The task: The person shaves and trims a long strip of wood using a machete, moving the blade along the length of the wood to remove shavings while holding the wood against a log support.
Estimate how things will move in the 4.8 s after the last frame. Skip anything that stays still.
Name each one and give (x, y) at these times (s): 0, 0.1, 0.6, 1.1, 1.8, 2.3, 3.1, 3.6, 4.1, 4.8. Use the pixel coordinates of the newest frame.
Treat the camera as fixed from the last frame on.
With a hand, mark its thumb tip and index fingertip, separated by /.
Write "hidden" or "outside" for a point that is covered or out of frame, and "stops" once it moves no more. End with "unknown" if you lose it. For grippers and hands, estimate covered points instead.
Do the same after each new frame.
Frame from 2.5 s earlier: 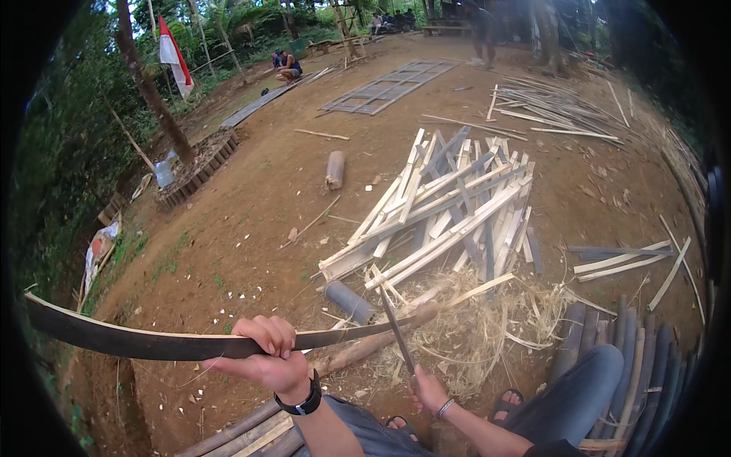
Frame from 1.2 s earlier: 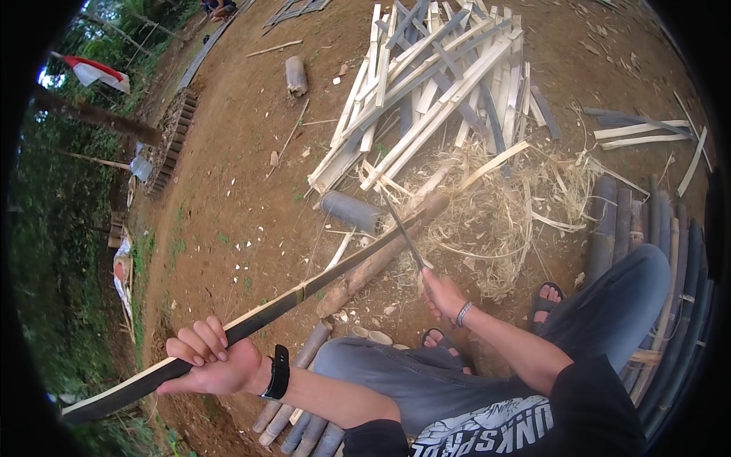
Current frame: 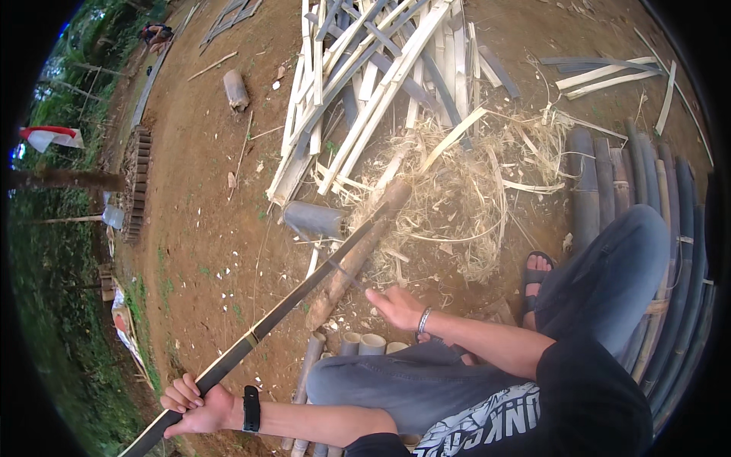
long bamboo strip: (263, 328) (261, 330) (263, 324) (263, 322) (266, 321) (264, 325) (267, 323) (241, 357) (236, 370) (232, 377)
machete: (348, 278) (354, 271) (378, 240) (381, 227) (369, 242) (378, 238) (370, 240) (360, 279) (373, 245) (369, 274)
left hand: (166, 437)/(184, 410) (162, 434)/(183, 409) (160, 430)/(178, 403) (159, 434)/(176, 404) (158, 439)/(175, 406) (160, 443)/(177, 408) (159, 441)/(177, 408) (164, 449)/(190, 420) (170, 454)/(196, 425) (173, 456)/(200, 428)
right hand: (369, 290)/(398, 307) (381, 281)/(407, 301) (394, 261)/(419, 286) (398, 255)/(421, 279) (397, 254)/(420, 277) (403, 251)/(425, 274) (404, 255)/(425, 278) (381, 290)/(409, 314) (391, 280)/(413, 312) (391, 292)/(416, 320)

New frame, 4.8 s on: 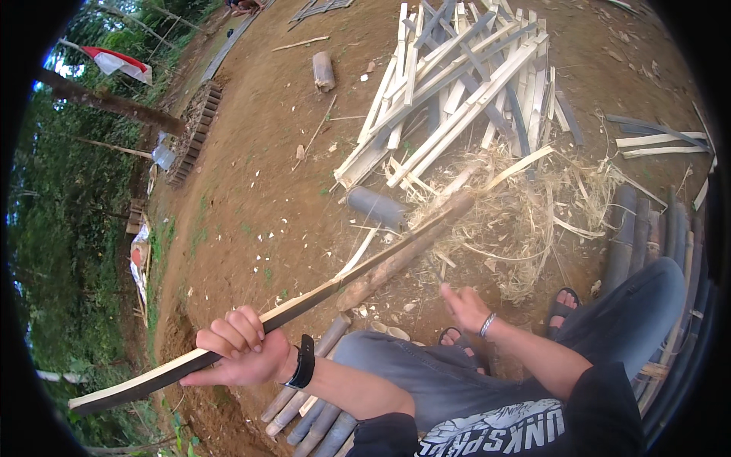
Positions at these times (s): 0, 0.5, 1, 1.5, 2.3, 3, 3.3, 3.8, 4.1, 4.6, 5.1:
long bamboo strip: (288, 311) (303, 306) (306, 310) (277, 309) (302, 312) (319, 317) (318, 312) (315, 327) (318, 324) (315, 322) (321, 315)
machete: (427, 260) (444, 234) (417, 247) (448, 234) (392, 269) (436, 254) (433, 251) (438, 242) (407, 245) (412, 250) (433, 242)
left hand: (181, 380)/(230, 355) (180, 386)/(233, 361) (179, 383)/(236, 368) (189, 358)/(221, 332) (193, 390)/(229, 348) (204, 410)/(245, 359) (200, 406)/(241, 358) (206, 415)/(248, 364) (210, 417)/(249, 365) (206, 414)/(250, 365) (205, 410)/(246, 362)
right hand: (442, 281)/(456, 315) (448, 273)/(458, 307) (441, 282)/(452, 316) (491, 275)/(503, 271) (439, 310)/(451, 339) (452, 289)/(464, 324) (452, 280)/(460, 315) (459, 276)/(463, 313) (443, 291)/(453, 324) (445, 289)/(451, 331) (453, 277)/(465, 309)

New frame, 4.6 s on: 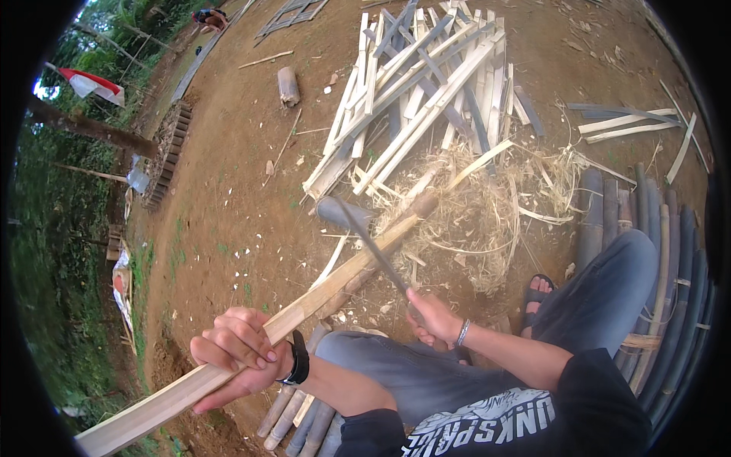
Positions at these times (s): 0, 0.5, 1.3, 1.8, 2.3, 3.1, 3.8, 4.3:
long bamboo strip: (286, 321) (291, 315) (301, 299) (316, 285) (320, 290) (298, 303) (283, 301) (245, 293)
machete: (377, 254) (398, 245) (381, 251) (407, 239) (412, 226) (398, 243) (412, 239) (412, 234)
left hand: (195, 412)/(231, 363) (194, 407)/(227, 361) (186, 402)/(216, 358) (188, 405)/(216, 355) (189, 412)/(220, 366) (176, 413)/(202, 375) (166, 386)/(191, 354) (153, 350)/(179, 312)
right hand: (412, 287)/(423, 327) (420, 276)/(436, 306) (410, 277)/(426, 307) (424, 267)/(437, 293) (425, 251)/(433, 279) (417, 269)/(433, 292) (428, 258)/(440, 281) (423, 259)/(438, 278)

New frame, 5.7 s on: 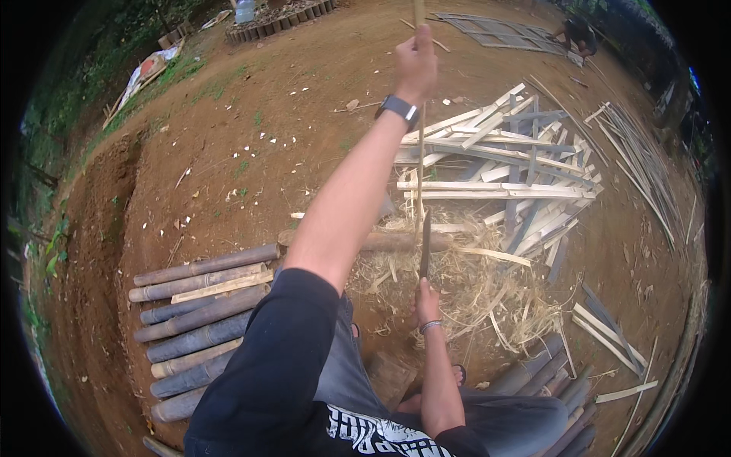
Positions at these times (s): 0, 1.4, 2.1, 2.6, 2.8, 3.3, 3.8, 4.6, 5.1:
long bamboo strip: (421, 126) (371, 136) (434, 114) (467, 115) (462, 124) (450, 126) (451, 123) (454, 118) (458, 129)
machete: (425, 249) (457, 183) (425, 251) (426, 247) (537, 201) (583, 219) (544, 203) (413, 250) (415, 262)
left hand: (424, 27)/(429, 61) (312, 75)/(340, 105) (422, 65)/(419, 101) (474, 69)/(456, 102) (464, 76)/(449, 113) (453, 77)/(439, 107) unknown
right hand: (424, 278)/(417, 292) (449, 243)/(427, 261) (420, 279)/(406, 299) (421, 275)/(403, 293) (507, 260)/(468, 267) (557, 259)/(505, 258) (514, 255)/(473, 266) (409, 276)/(390, 302) (411, 291)/(402, 313)

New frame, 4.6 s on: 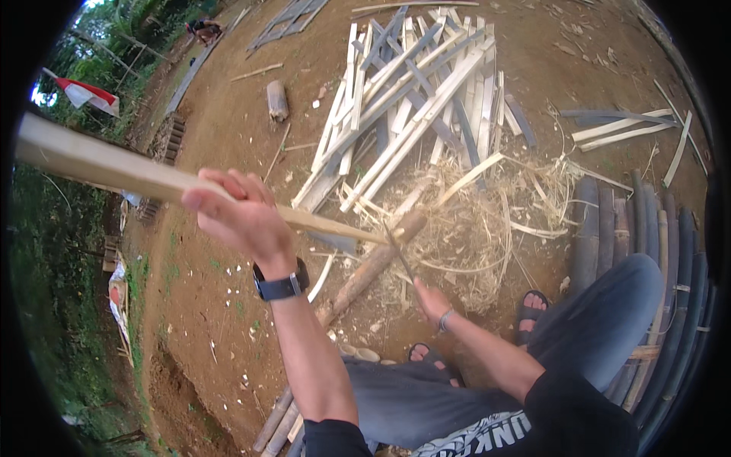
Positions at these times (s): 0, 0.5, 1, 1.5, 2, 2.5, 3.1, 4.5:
long bamboo strip: (240, 206) (257, 203) (253, 247) (251, 311) (260, 311) (235, 303) (207, 280) (191, 315)
machete: (400, 252) (413, 257) (404, 263) (422, 232) (416, 252) (404, 267) (393, 259) (400, 255)
left hand: (172, 182)/(225, 186) (166, 188)/(222, 186) (156, 256)/(202, 243) (166, 348)/(190, 333) (175, 344)/(195, 338) (158, 339)/(180, 310) (171, 302)/(213, 277) (205, 317)/(241, 301)
right hand: (417, 276)/(423, 307) (432, 282)/(443, 304) (421, 294)/(433, 310) (434, 275)/(446, 280) (430, 295)/(445, 304) (424, 302)/(438, 303) (415, 282)/(423, 305) (407, 285)/(416, 304)

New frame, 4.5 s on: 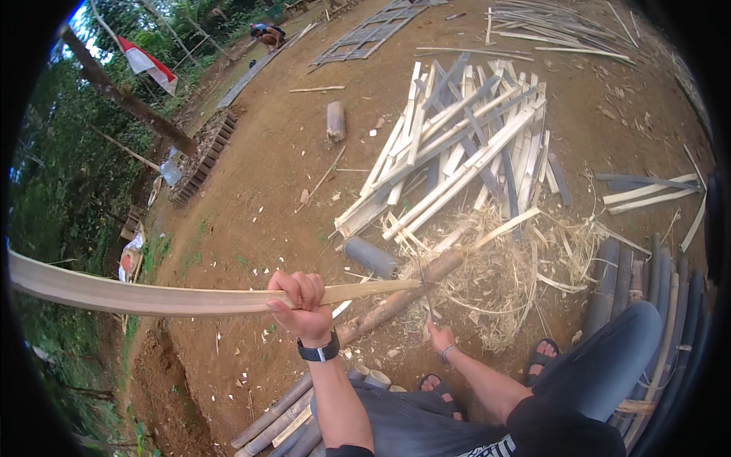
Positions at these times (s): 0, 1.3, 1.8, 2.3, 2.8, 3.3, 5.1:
long bamboo strip: (246, 302) (212, 249) (212, 253) (266, 316) (268, 326) (269, 347) (298, 326)
machete: (425, 292) (409, 300) (408, 294) (387, 309) (378, 299) (370, 304) (417, 293)
left hand: (264, 305)/(294, 300) (127, 199)/(164, 205) (131, 207)/(173, 226) (116, 297)/(154, 323) (124, 328)/(155, 343) (128, 358)/(161, 375) (122, 345)/(158, 365)
right hand: (427, 322)/(432, 340) (419, 345)/(430, 346) (416, 320)/(414, 346) (412, 342)/(417, 367) (405, 338)/(415, 356) (394, 336)/(408, 358) (421, 318)/(427, 343)

